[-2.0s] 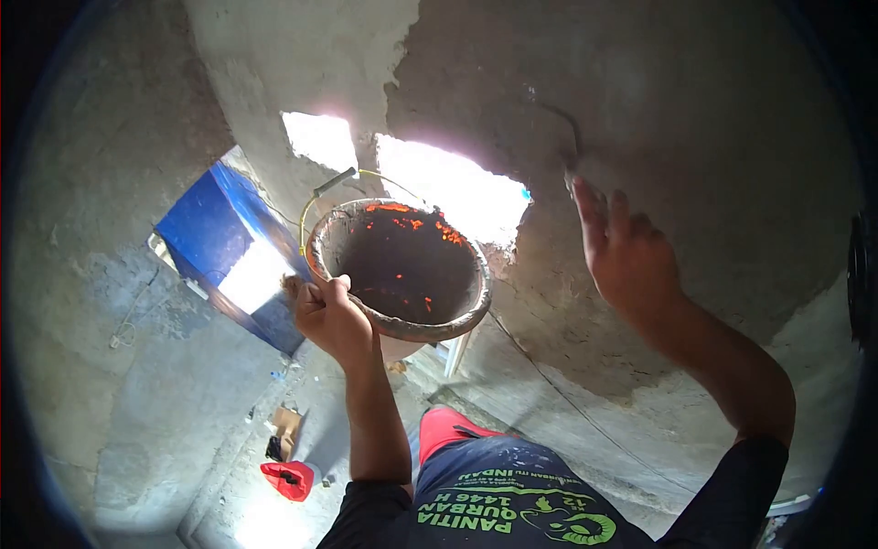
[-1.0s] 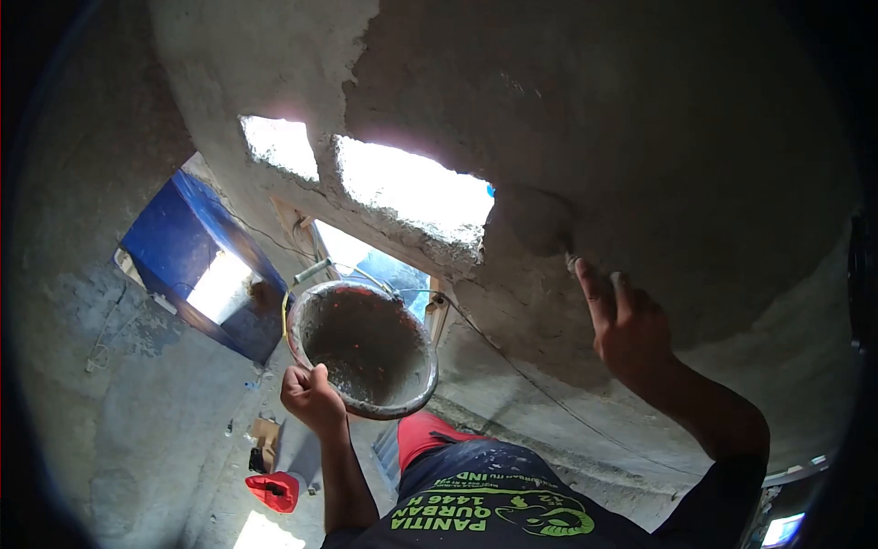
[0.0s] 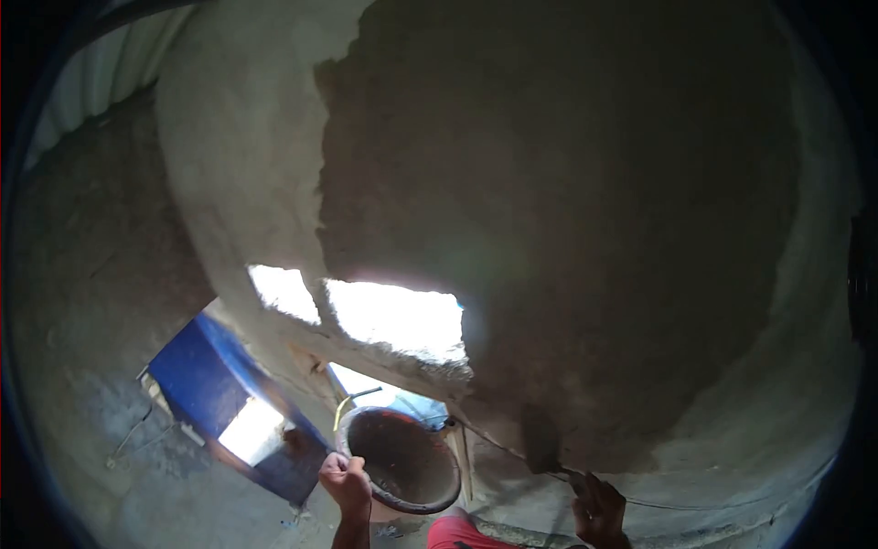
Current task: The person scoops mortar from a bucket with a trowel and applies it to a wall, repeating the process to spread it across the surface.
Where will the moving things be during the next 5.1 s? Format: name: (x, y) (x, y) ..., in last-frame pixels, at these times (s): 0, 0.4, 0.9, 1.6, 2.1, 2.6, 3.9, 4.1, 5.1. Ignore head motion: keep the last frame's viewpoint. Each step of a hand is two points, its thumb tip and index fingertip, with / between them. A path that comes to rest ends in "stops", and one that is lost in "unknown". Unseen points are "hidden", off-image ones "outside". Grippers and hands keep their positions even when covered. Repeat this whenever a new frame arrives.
orange mortar bucket with yellow handle: (398, 461) (411, 475) (429, 478) (445, 468) (436, 461) (419, 457) (432, 461) (428, 459) (399, 418)
metal trowel: (546, 450) (539, 491) (540, 498) (537, 495) (527, 494) (506, 495) (518, 494) (480, 478) (422, 423)
left hand: (357, 461)/(347, 475) (370, 472)/(359, 488) (383, 474)/(371, 487) (403, 462)/(393, 474) (394, 459)/(385, 472) (382, 468)/(371, 484) (388, 471)/(376, 484) (389, 477)/(373, 492) (356, 460)/(343, 481)
right hand: (575, 502)/(584, 478) (557, 529)/(567, 509) (559, 538)/(547, 542) (554, 534)/(546, 534) (553, 524)/(546, 524) (539, 519)/(531, 510) (548, 524)/(549, 511) (528, 505)/(531, 481) (441, 448)/(440, 426)

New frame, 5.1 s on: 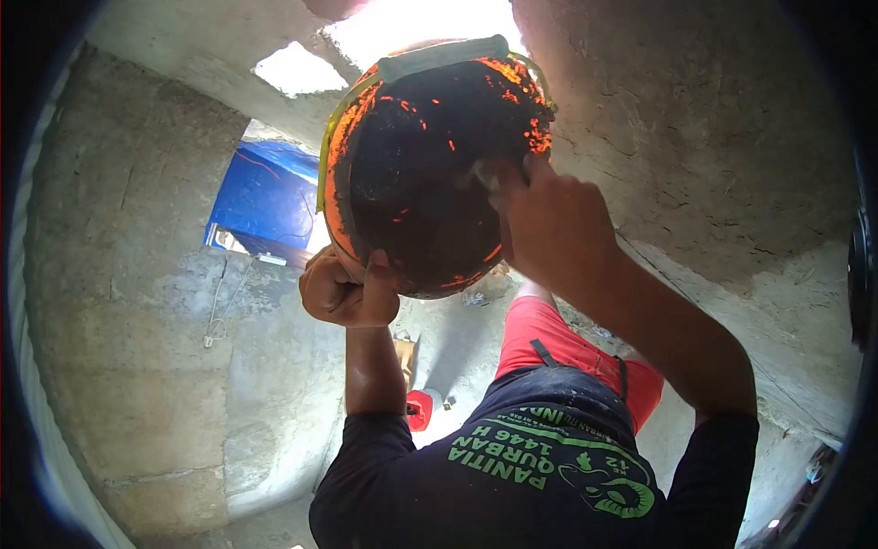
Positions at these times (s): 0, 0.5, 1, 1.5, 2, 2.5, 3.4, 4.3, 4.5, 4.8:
orange mortar bucket with yellow handle: (432, 172) (415, 148) (431, 161) (384, 129) (294, 113) (236, 99) (190, 122) (179, 133) (161, 140) (166, 127)
metal trowel: (473, 176) (459, 140) (471, 190) (488, 162) (470, 196) (385, 167) (319, 179) (310, 175) (298, 177) (289, 179)
left hand: (372, 250)/(360, 285) (362, 236)/(351, 275) (365, 217)/(346, 251) (323, 184)/(312, 228) (256, 194)/(260, 250) (232, 208)/(238, 264) (195, 240)/(201, 287) (207, 230)/(217, 270) (185, 232)/(196, 280) (175, 232)/(185, 277)
right hand: (505, 214)/(501, 179) (490, 171)/(493, 156) (515, 197)/(511, 179) (559, 200)/(560, 166) (515, 259)/(498, 257) (435, 224)/(424, 239) (365, 222)/(369, 249) (358, 222)/(369, 241) (349, 215)/(365, 240) (340, 219)/(353, 240)

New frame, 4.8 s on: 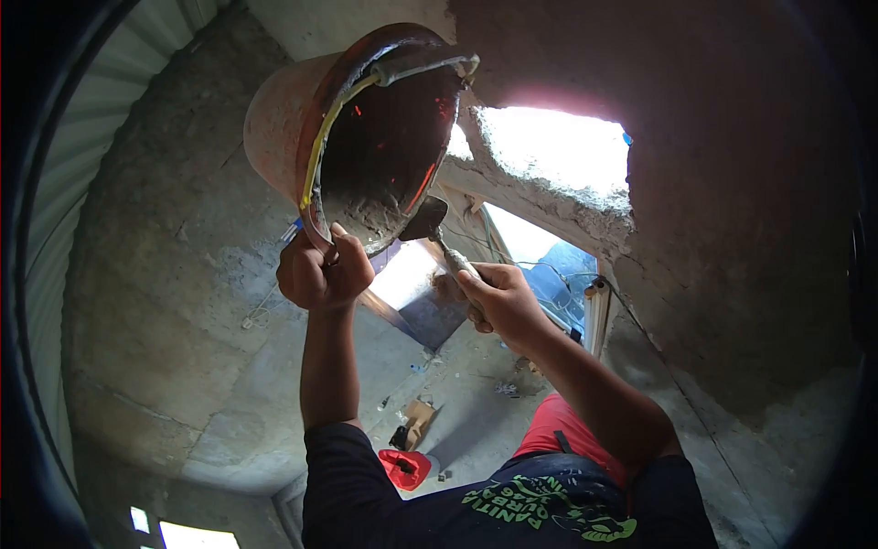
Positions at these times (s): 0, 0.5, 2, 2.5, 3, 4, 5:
orange mortar bucket with yellow handle: (359, 137) (367, 129) (377, 121) (359, 136) (359, 163) (349, 176) (350, 170)
metal trowel: (429, 225) (430, 221) (411, 219) (419, 220) (434, 248) (434, 278) (439, 273)
left hand: (333, 222)/(325, 260) (350, 230)/(336, 264) (323, 224)/(300, 235) (309, 235)/(275, 227) (338, 281)/(335, 277) (304, 296)/(303, 294) (305, 287)/(298, 289)
right hand: (459, 272)/(461, 293) (454, 277)/(455, 293) (432, 271)/(436, 290) (443, 281)/(447, 295) (460, 305)/(462, 304) (463, 336)/(457, 324) (471, 337)/(464, 338)

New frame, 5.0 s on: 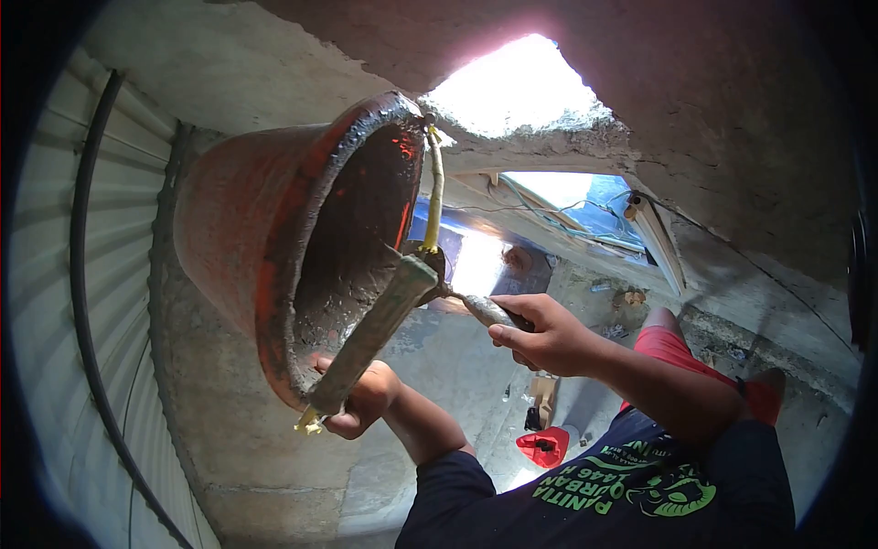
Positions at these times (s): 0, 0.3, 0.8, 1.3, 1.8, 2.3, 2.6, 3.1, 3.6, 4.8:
orange mortar bucket with yellow handle: (305, 244) (295, 245) (298, 240) (313, 237) (395, 289) (508, 384) (519, 387) (523, 369) (555, 351) (564, 356)
metal trowel: (438, 284) (429, 283) (427, 285) (452, 280) (469, 218) (327, 48) outside (344, 25) (449, 52) outside
left hand: (320, 354)/(309, 361) (321, 357)/(309, 362) (310, 353)/(301, 355) (308, 323)/(331, 351) (374, 338)/(372, 335) (478, 392)/(478, 392) (489, 400)/(489, 399) (495, 383)/(495, 380) (521, 366)/(523, 364) (533, 369)/(535, 366)
right hand: (494, 332)/(492, 332) (488, 339)/(478, 329) (493, 338)/(478, 329) (519, 325)/(504, 310) (546, 270)/(539, 247) (418, 69)/(442, 81) (441, 8)/(433, 29) (410, 67)/(461, 75) (516, 69)/(532, 45) outside

